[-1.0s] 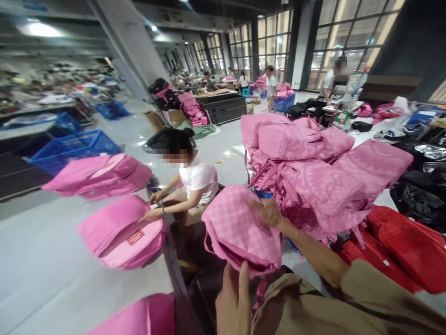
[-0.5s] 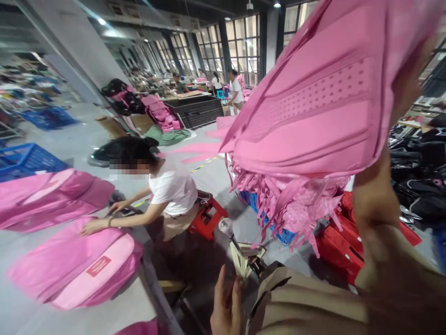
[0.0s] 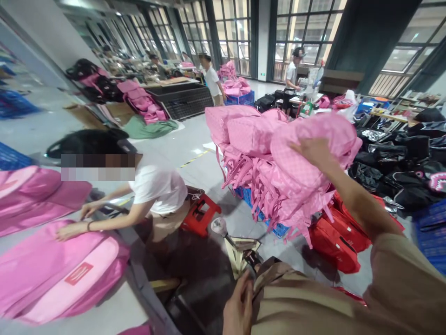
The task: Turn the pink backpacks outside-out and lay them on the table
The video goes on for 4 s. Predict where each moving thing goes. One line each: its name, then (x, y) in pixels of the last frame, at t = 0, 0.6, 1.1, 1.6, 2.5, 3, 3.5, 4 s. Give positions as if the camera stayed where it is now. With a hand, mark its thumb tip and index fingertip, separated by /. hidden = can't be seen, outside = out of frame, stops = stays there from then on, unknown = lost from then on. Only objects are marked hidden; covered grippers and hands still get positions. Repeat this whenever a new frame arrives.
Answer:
pink checkered backpack: (314, 149) (298, 162) stops
pink backpack with plain pink lining: (138, 330) (138, 330) hidden hidden outside hidden hidden hidden
left hand: (250, 284)/(249, 271) (252, 285)/(251, 276) (240, 288)/(242, 279) unknown

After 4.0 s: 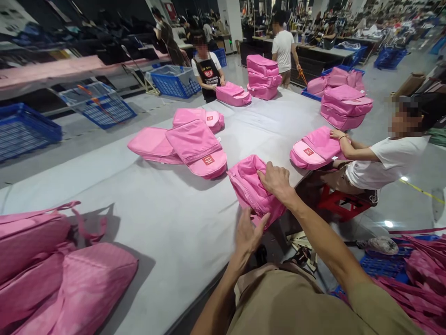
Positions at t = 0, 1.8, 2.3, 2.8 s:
pink backpack with plain pink lining: (256, 190) (257, 222) (284, 215) (365, 247)
right hand: (258, 171)/(269, 169) (251, 188)/(253, 176) (301, 211)/(296, 205) (404, 290)/(387, 266)

